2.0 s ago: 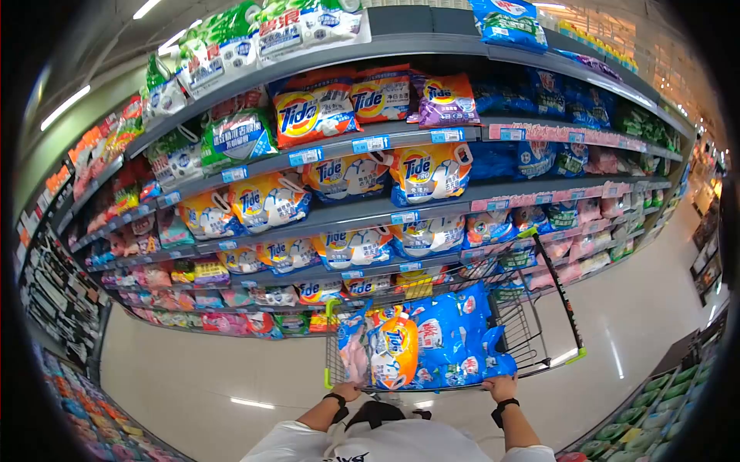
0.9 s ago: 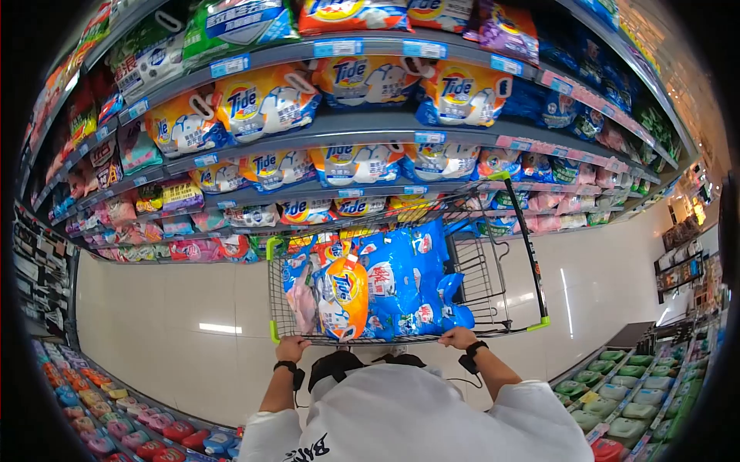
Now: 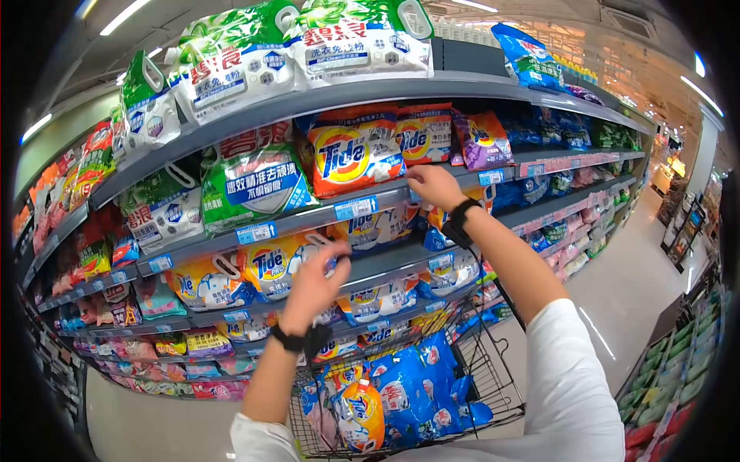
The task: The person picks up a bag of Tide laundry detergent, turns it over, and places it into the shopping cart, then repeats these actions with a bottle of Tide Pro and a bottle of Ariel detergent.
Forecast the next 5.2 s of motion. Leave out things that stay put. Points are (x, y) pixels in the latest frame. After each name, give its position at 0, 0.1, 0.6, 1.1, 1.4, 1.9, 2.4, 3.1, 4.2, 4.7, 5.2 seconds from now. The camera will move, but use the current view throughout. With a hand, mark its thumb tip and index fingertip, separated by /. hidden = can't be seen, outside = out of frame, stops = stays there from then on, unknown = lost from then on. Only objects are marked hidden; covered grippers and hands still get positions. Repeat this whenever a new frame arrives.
orange Tide detergent bag: (356, 151) (356, 151) (352, 153) (397, 200) (383, 283) (304, 378) (339, 435) (348, 387) (321, 394) (315, 409) (313, 402)
left hand: (347, 264)/(346, 249) (336, 203)/(324, 181) (339, 168)/(327, 162) (372, 221)/(355, 200) (344, 339)/(324, 314) (298, 428)/(288, 402) (324, 459)/(319, 438) (297, 415)/(320, 397) (271, 419)/(285, 407) (278, 432)/(275, 412) (265, 422)/(274, 408)
right hand: (411, 181)/(410, 177) (403, 166)/(406, 157) (383, 155)/(396, 155) (433, 197)/(422, 183) (432, 294)/(429, 283) (350, 371)/(360, 325) (318, 423)/(325, 409) (339, 363)/(358, 339) (385, 396)/(377, 387) (303, 372)/(303, 342) (296, 360)/(298, 345)

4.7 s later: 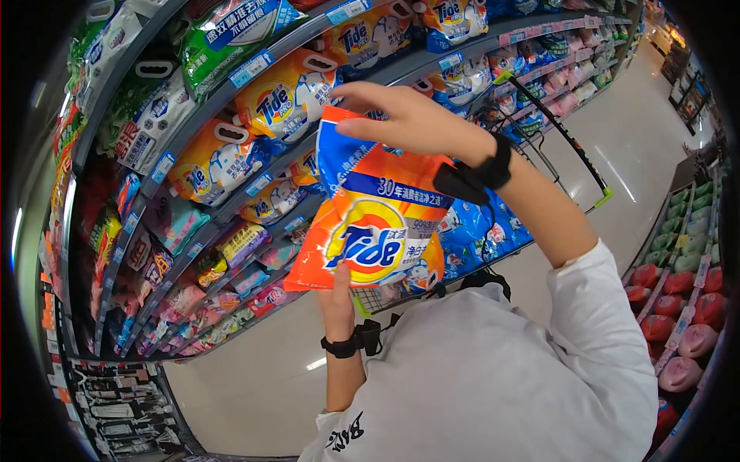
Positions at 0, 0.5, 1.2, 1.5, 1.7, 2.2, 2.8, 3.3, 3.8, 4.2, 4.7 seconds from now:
orange Tide detergent bag: (376, 208) (370, 205) (387, 207) (408, 195) (425, 181) (455, 155) (474, 158) (476, 174) (470, 175) (462, 163) (449, 156)
left hand: (341, 264)/(330, 245) (321, 262)/(327, 244) (337, 248)/(359, 234) (359, 238)/(375, 226) (377, 224)/(393, 214) (419, 191)/(421, 186) (436, 188)/(440, 185) (432, 196)/(441, 191) (430, 197)/(436, 192) (428, 197)/(427, 191) (436, 197)/(414, 190)
right hand: (349, 128)/(339, 97) (336, 122)/(333, 112) (432, 183)/(428, 184) (448, 173)/(442, 171) (473, 153)/(465, 154) (501, 125)/(488, 129) (519, 130)/(506, 137) (519, 128)/(511, 155) (511, 131)/(505, 155) (511, 131)/(498, 147) (503, 139)/(496, 164)

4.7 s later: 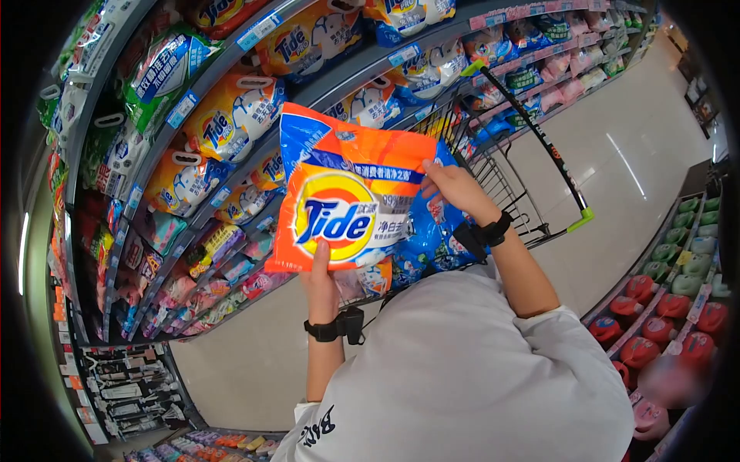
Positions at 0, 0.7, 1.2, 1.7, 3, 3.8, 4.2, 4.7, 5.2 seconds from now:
orange Tide detergent bag: (350, 191) (392, 240) (385, 187) (395, 232) (329, 175) (245, 264) (261, 280) (268, 283) (241, 281)
left hand: (321, 243)/(311, 229) (354, 254)/(349, 239) (374, 241)/(353, 206) (368, 222)/(395, 202) (287, 241)/(315, 209) (247, 322)/(248, 295) (249, 302)/(259, 289) (249, 288)/(265, 277) (233, 326)/(237, 296)
right hand: (425, 163)/(425, 187) (436, 182)/(429, 219) (398, 120)/(386, 134) (389, 202)/(409, 187) (392, 169)/(386, 160) (297, 228)/(296, 233) (291, 255)/(293, 261) (295, 276)/(298, 278) (285, 278)/(290, 271)

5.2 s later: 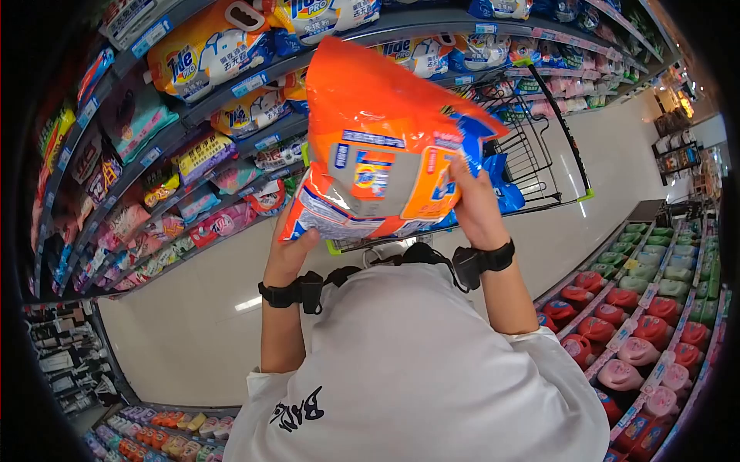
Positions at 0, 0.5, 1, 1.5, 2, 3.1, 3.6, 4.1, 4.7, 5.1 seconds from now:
orange Tide detergent bag: (385, 148) (345, 151) (336, 207) (380, 196) (392, 169) (387, 141) stops
Tide Pro spouted detergent pouch: (324, 14) (324, 14) (324, 14) (324, 14) (324, 14) (324, 14) (324, 14) (322, 11) (329, 8) (342, 21)
left hand: (312, 232)/(309, 190) (322, 197)/(312, 171) (305, 231)/(322, 211) (341, 200)/(344, 192) (354, 174)/(358, 170) (363, 160)/(359, 149) (338, 109)/(334, 105) (283, 21)/(268, 21) (298, 29)/(275, 30) (305, 39)/(289, 28)
right hand: (457, 156)/(444, 154) (432, 74)/(408, 79) (345, 98)/(323, 108) (411, 178)/(389, 186) (418, 167)/(408, 168) (430, 155)/(419, 157) (476, 88)/(467, 88) outside outside outside

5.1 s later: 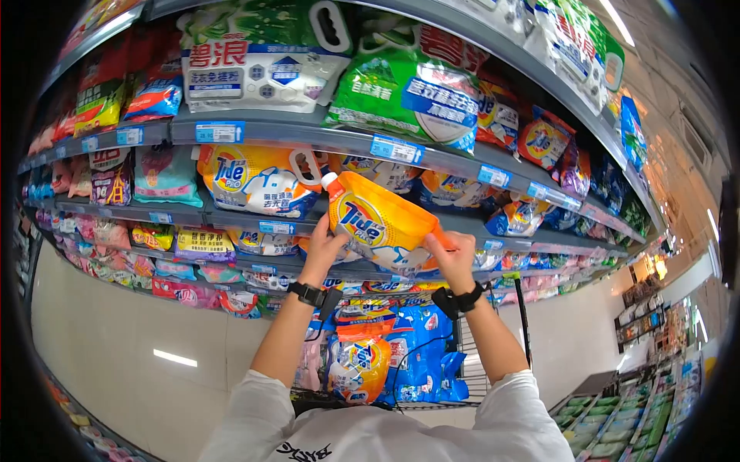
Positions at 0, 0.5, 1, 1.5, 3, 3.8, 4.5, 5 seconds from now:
Tide Pro spouted detergent pouch: (384, 225) (436, 320) (494, 362) (494, 370) (498, 391) (473, 392) (469, 393) (502, 371)
left hand: (349, 236)/(339, 209) (363, 340)/(391, 331) (449, 375)/(450, 361) (475, 384)/(465, 370) (455, 423)/(452, 402) (459, 398)/(447, 398) (412, 381)/(409, 369) (425, 407)/(459, 377)
right hand: (429, 234)/(439, 248) (509, 291)/(503, 302) (556, 356)/(551, 374) (541, 374)/(536, 383) (563, 392)/(551, 392) (522, 376)/(516, 385) (545, 406)/(533, 404) (574, 367)/(566, 378)

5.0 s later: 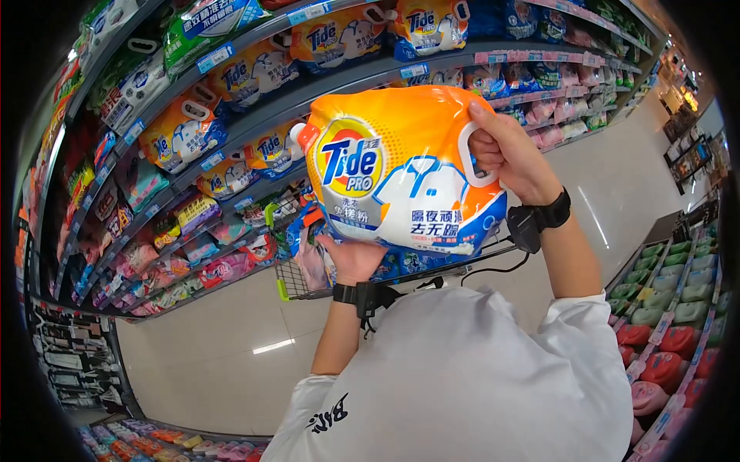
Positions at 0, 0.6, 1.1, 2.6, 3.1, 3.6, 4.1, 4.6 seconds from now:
Tide Pro spouted detergent pouch: (402, 171) (393, 211) (353, 227) (245, 190) (223, 192) (213, 214) (226, 224) (225, 226)
left hand: (308, 240)/(360, 200) (338, 235)/(341, 231) (300, 256)/(312, 255) (202, 221)/(208, 205) (163, 245)/(193, 219) (170, 268)/(183, 238) (188, 265)/(196, 245) (188, 257)/(203, 240)
right hand: (473, 109)/(482, 137) (453, 187)/(461, 206) (410, 195)/(404, 210) (291, 231)/(294, 221) (281, 228)/(277, 218) (250, 264)/(265, 234) (254, 274)/(275, 247) (238, 265)/(266, 244)

